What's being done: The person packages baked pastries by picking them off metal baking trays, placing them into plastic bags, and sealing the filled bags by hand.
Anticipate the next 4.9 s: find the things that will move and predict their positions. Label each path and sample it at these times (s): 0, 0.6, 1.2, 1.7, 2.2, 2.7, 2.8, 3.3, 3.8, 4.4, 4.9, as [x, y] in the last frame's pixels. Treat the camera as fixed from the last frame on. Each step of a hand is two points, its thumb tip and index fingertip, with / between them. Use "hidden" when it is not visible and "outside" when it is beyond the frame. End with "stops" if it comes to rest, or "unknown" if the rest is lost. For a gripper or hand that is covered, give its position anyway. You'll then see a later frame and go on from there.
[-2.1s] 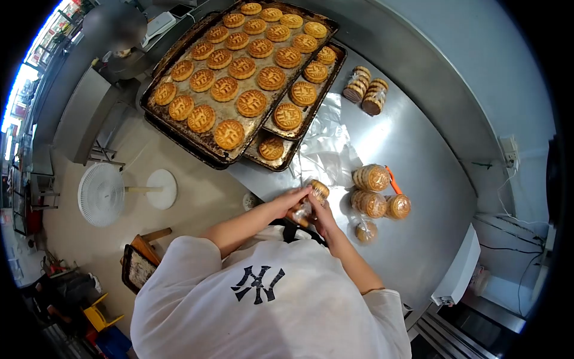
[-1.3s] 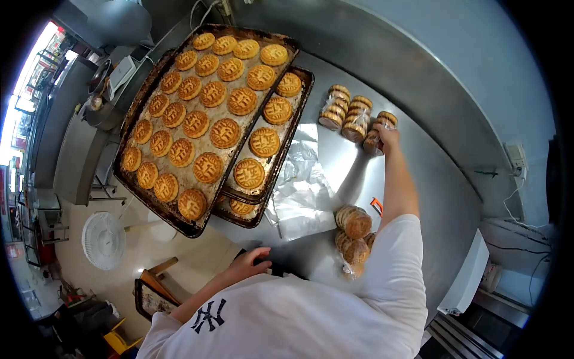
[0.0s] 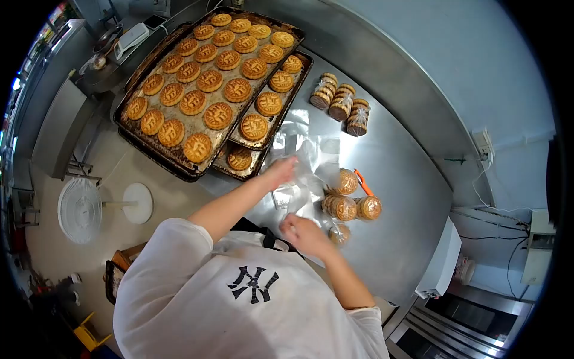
clear plastic bag: [300, 187] outside outside outside outside [72, 348] [70, 354] [35, 290] [66, 225] [67, 199] [68, 188]
bunch of round golden pastries: [197, 147] [197, 147] [197, 147] [197, 147] [197, 147] [197, 147] [197, 147] [197, 147] [65, 182] [84, 126] [104, 92]
left hand: [297, 155]/[299, 161] outside outside outside outside [72, 350]/[72, 352] unknown
right hand: [282, 234]/[287, 232] [231, 330]/[225, 327] outside outside outside [74, 347]/[75, 349] [73, 350]/[73, 352] unknown

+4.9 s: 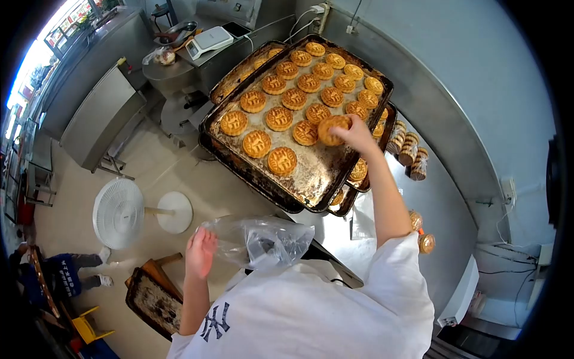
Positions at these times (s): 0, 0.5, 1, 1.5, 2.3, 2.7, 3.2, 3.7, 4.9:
clear plastic bag: [260, 241] [252, 237] [230, 270] [170, 307] [193, 328] [244, 237] [269, 167] [228, 195] [439, 277]
bunch of round golden pastries: [333, 131] [326, 129] [279, 177] [161, 332] [195, 327] [246, 234] [271, 164] [229, 194] [442, 274]
bunch of round golden pastries: [368, 99] [368, 99] [368, 99] [368, 99] [368, 99] [371, 83] [372, 53] [356, 49] [434, 282]
left hand: [202, 229]/[203, 238] [199, 233]/[201, 239] [178, 252]/[183, 259] [152, 304]/[157, 307] [171, 330]/[178, 330] [227, 249]/[236, 252] [254, 178]/[263, 182] [216, 206]/[225, 212] [434, 286]/[435, 286]
right hand: [331, 130]/[347, 119] [325, 129]/[347, 118] [273, 185]/[294, 143] [153, 337]/[159, 315] [209, 324]/[208, 309] [367, 85]/[378, 82] [365, 47]/[380, 52] [351, 48]/[366, 45] [445, 266]/[448, 265]

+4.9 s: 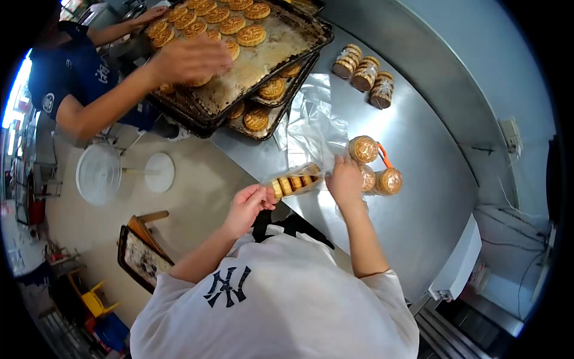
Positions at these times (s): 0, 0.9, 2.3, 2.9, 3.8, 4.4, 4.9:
clear plastic bag: [298, 181] [211, 169] [176, 199] [300, 156] [274, 145] [255, 138] [262, 135]
bunch of round golden pastries: [306, 177] [200, 190] hidden [298, 162] [268, 158] [248, 155] [254, 152]
bunch of round golden pastries: [283, 187] [290, 168] hidden [299, 168] [292, 159] [287, 153] [291, 153]
left hand: [264, 190]/[274, 192] [209, 194]/[209, 188] [161, 197]/[156, 192] [283, 151]/[285, 151] [270, 141]/[268, 139] [254, 134]/[250, 137] [263, 142]/[260, 137]
right hand: [328, 167]/[338, 167] [221, 170]/[222, 181] [186, 188]/[197, 175] [314, 149]/[314, 153] [274, 133]/[277, 129] [253, 141]/[254, 144] [268, 135]/[267, 137]

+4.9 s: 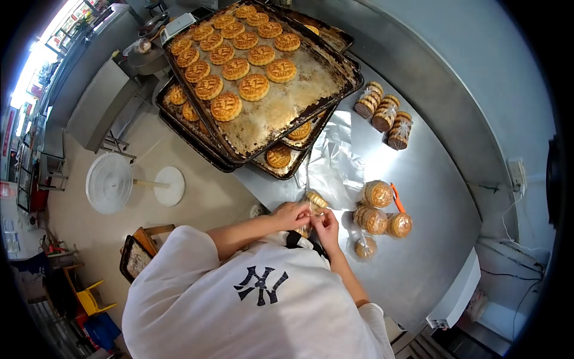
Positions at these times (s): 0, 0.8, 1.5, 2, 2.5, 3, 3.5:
clear plastic bag: [310, 212] [322, 219] [314, 211] [366, 228] [377, 237] [377, 238] [347, 220]
bunch of round golden pastries: [303, 228] [313, 232] [305, 226] [361, 239] [372, 249] [370, 251] [341, 230]
bunch of round golden pastries: [316, 199] [330, 205] [320, 198] [371, 216] [383, 225] [382, 225] [354, 209]
left hand: [311, 218]/[307, 212] [320, 216]/[314, 214] [311, 221]/[311, 215] [363, 223]/[364, 225] [375, 236]/[374, 236] [369, 239]/[369, 236] [343, 219]/[346, 217]
right hand: [317, 214]/[316, 215] [325, 222]/[328, 222] [312, 217]/[314, 215] [380, 219]/[382, 215] [382, 236]/[385, 240] [378, 243]/[381, 239] [348, 221]/[347, 217]

